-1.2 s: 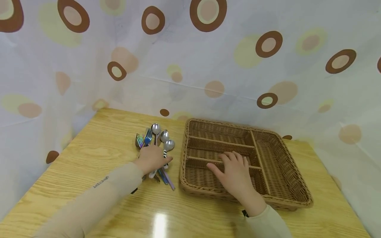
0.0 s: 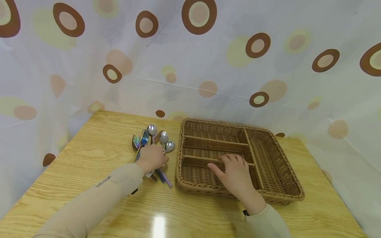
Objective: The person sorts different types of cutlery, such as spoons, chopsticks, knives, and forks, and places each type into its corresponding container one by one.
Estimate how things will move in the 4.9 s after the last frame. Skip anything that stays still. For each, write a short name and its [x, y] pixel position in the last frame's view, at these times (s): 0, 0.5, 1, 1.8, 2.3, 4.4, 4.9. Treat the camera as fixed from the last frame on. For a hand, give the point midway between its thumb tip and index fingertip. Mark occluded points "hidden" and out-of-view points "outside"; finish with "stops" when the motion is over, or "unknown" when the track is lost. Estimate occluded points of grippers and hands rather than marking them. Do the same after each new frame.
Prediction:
spoon with black-and-white patterned handle: [164, 151] [166, 145] [182, 144] [209, 149] [243, 151] hidden [263, 175]
spoon with white handle: [167, 149] [167, 149] [167, 149] [167, 149] [167, 149] [161, 161] [165, 156]
left hand: [168, 159] [170, 155] [184, 156] [209, 161] [171, 159] [163, 166] unknown
right hand: [217, 160] [218, 156] [212, 144] [210, 145] [242, 146] unknown

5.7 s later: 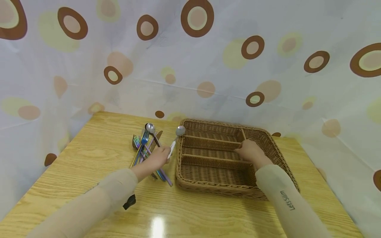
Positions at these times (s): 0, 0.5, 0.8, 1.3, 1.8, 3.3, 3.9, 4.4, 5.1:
spoon with white handle: [174, 142] [187, 141] [195, 139] [207, 145] [218, 145] hidden [260, 163] stops
slim silver spoon: [157, 140] [157, 140] [157, 140] [157, 140] [157, 140] [156, 135] [156, 134] [156, 134] [169, 137]
left hand: [176, 150] [188, 150] [198, 152] [209, 157] [203, 157] [171, 150] stops
right hand: [240, 151] [223, 145] [212, 141] [209, 142] [218, 139] unknown

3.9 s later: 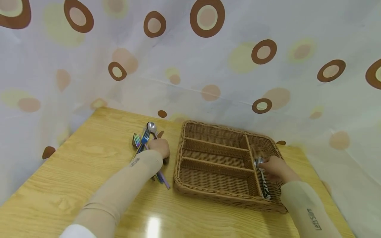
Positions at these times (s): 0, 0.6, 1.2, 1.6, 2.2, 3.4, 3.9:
spoon with white handle: [262, 174] [262, 176] [262, 174] [262, 174] [263, 176] [262, 163] [262, 163]
slim silver spoon: [155, 136] [156, 137] [168, 141] [166, 140] [170, 134] [207, 143] [219, 149]
left hand: [171, 151] [170, 149] [170, 150] [172, 153] [176, 144] [211, 155] [220, 162]
right hand: [261, 166] [257, 165] [255, 166] [257, 166] [256, 161] [226, 144] [221, 142]

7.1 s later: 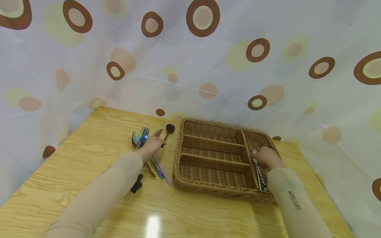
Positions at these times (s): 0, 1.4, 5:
purple spoon: [166, 137] [194, 137] hidden
left hand: [170, 144] [199, 149] [166, 148]
right hand: [254, 158] [234, 147] unknown

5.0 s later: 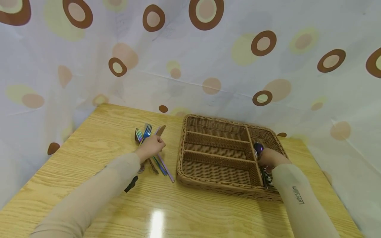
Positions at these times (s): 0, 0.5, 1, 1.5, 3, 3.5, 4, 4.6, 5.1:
blue fork: [145, 138] [145, 138] [145, 138] [139, 150] [158, 140] [168, 143] [186, 145] [199, 152] [199, 152]
left hand: [169, 146] [158, 148] [144, 150] [145, 153] [167, 139] [178, 142] [193, 147] [206, 153] [205, 152]

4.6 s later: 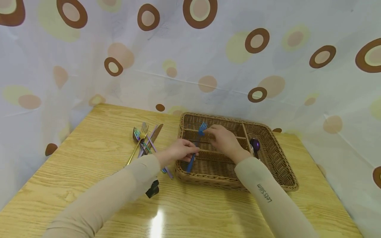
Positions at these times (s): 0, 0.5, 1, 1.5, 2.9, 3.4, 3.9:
blue fork: [196, 147] [197, 148] [206, 140] [210, 126] hidden hidden hidden
gold fork: [137, 146] [137, 146] [137, 146] [129, 149] [130, 139] [146, 131] [164, 137]
left hand: [203, 150] [202, 149] [171, 142] [146, 148] [145, 148] [157, 141] [175, 141]
right hand: [211, 137] [206, 142] [216, 135] [223, 127] [222, 131] [214, 133] [210, 132]

